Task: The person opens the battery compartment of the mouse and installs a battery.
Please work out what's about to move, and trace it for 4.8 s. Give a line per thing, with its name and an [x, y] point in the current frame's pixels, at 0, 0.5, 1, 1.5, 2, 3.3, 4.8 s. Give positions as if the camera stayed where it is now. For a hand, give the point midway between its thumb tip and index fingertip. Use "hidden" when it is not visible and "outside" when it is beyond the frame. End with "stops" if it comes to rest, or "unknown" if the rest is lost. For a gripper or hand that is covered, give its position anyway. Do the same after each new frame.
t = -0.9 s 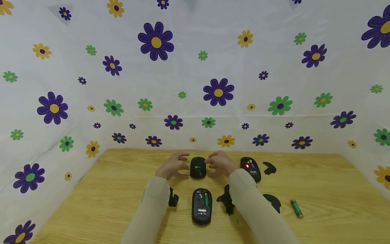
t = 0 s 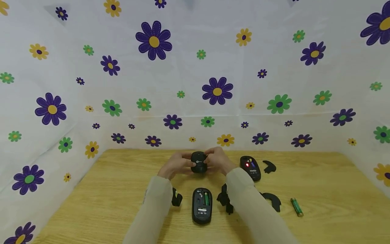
black wireless mouse: [199, 162] [203, 157] [208, 157] [212, 160] [215, 161] [223, 175] [235, 203]
left hand: [196, 159] [199, 154] [203, 153] [208, 156] [210, 157] [217, 168] [225, 193]
right hand: [205, 157] [209, 152] [214, 152] [219, 154] [221, 155] [230, 167] [244, 192]

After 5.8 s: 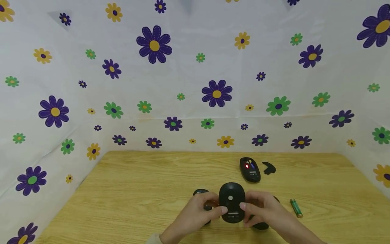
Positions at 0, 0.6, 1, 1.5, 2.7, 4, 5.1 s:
black wireless mouse: [232, 203] [230, 204] [231, 207] [232, 209] [232, 210] [228, 213] [225, 209]
black battery cover: [233, 188] [231, 185] [232, 189] [233, 189] [234, 175] [231, 153] [222, 160]
left hand: [228, 201] [227, 191] [229, 196] [230, 196] [229, 197] [226, 200] [222, 197]
right hand: [236, 200] [233, 185] [231, 189] [232, 190] [234, 172] [232, 150] [224, 157]

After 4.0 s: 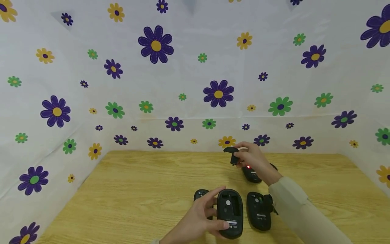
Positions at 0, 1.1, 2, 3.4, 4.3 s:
black battery cover: [232, 153] [223, 161] [224, 167] [222, 170] [222, 170]
right hand: [233, 150] [225, 157] [228, 161] [253, 164] [278, 176]

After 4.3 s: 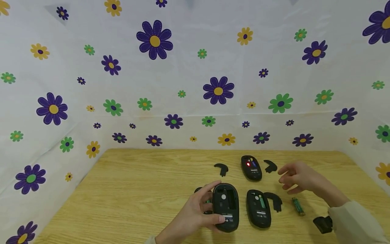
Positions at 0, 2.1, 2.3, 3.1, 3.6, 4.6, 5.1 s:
black wireless mouse: [225, 207] [225, 207] [226, 206] [231, 205] [236, 207] stops
green AA battery: [298, 206] hidden hidden [279, 188] [263, 186] [245, 193] [244, 196]
left hand: [224, 196] [223, 195] [224, 194] [228, 193] [232, 196] [235, 195] [235, 194]

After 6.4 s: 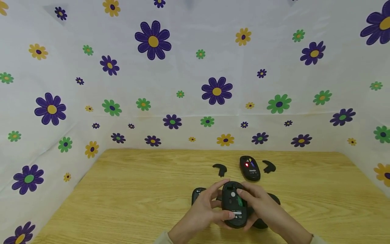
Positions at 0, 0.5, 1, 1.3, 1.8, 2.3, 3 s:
black wireless mouse: [235, 204] [229, 198] [220, 186] [215, 179] [207, 170] [205, 166] [203, 170]
green AA battery: [240, 199] [234, 191] [224, 179] [218, 172] [211, 164] [208, 160] [206, 164]
left hand: [232, 193] [227, 187] [217, 176] [212, 170] [205, 163] [203, 159] [199, 164]
right hand: [233, 187] [229, 183] [220, 172] [217, 166] [211, 158] [210, 157] [211, 166]

